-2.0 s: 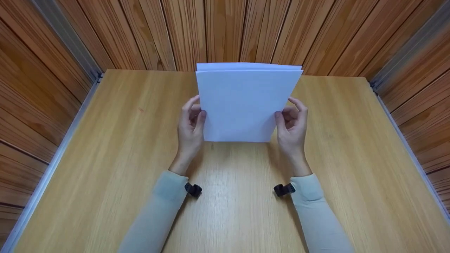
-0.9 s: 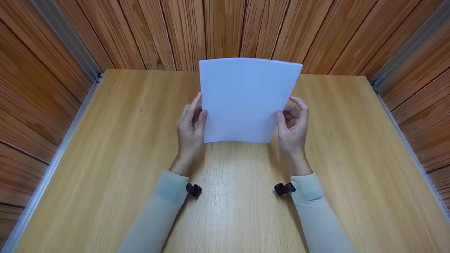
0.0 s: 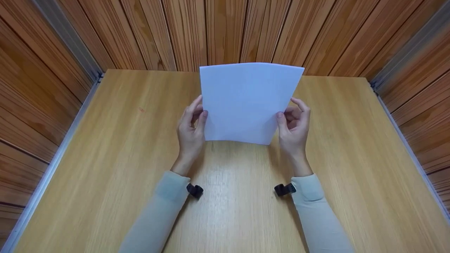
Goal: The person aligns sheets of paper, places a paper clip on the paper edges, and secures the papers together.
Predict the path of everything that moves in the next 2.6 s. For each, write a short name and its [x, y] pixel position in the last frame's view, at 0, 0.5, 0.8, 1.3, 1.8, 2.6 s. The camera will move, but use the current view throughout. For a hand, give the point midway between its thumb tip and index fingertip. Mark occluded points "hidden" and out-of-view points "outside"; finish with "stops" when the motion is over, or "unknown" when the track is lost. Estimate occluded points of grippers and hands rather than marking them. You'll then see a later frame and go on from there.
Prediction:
right hand: [289, 107] [293, 102] [297, 97] [300, 87] [298, 72] [277, 66]

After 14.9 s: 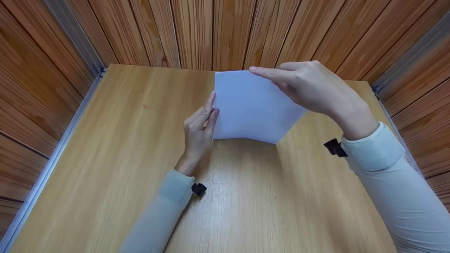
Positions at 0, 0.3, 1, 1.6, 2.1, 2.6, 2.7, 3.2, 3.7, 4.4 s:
right hand: [270, 78] [271, 78] [276, 78] [280, 79] [283, 80] [286, 79] [286, 79] [289, 81] [292, 80] [298, 81]

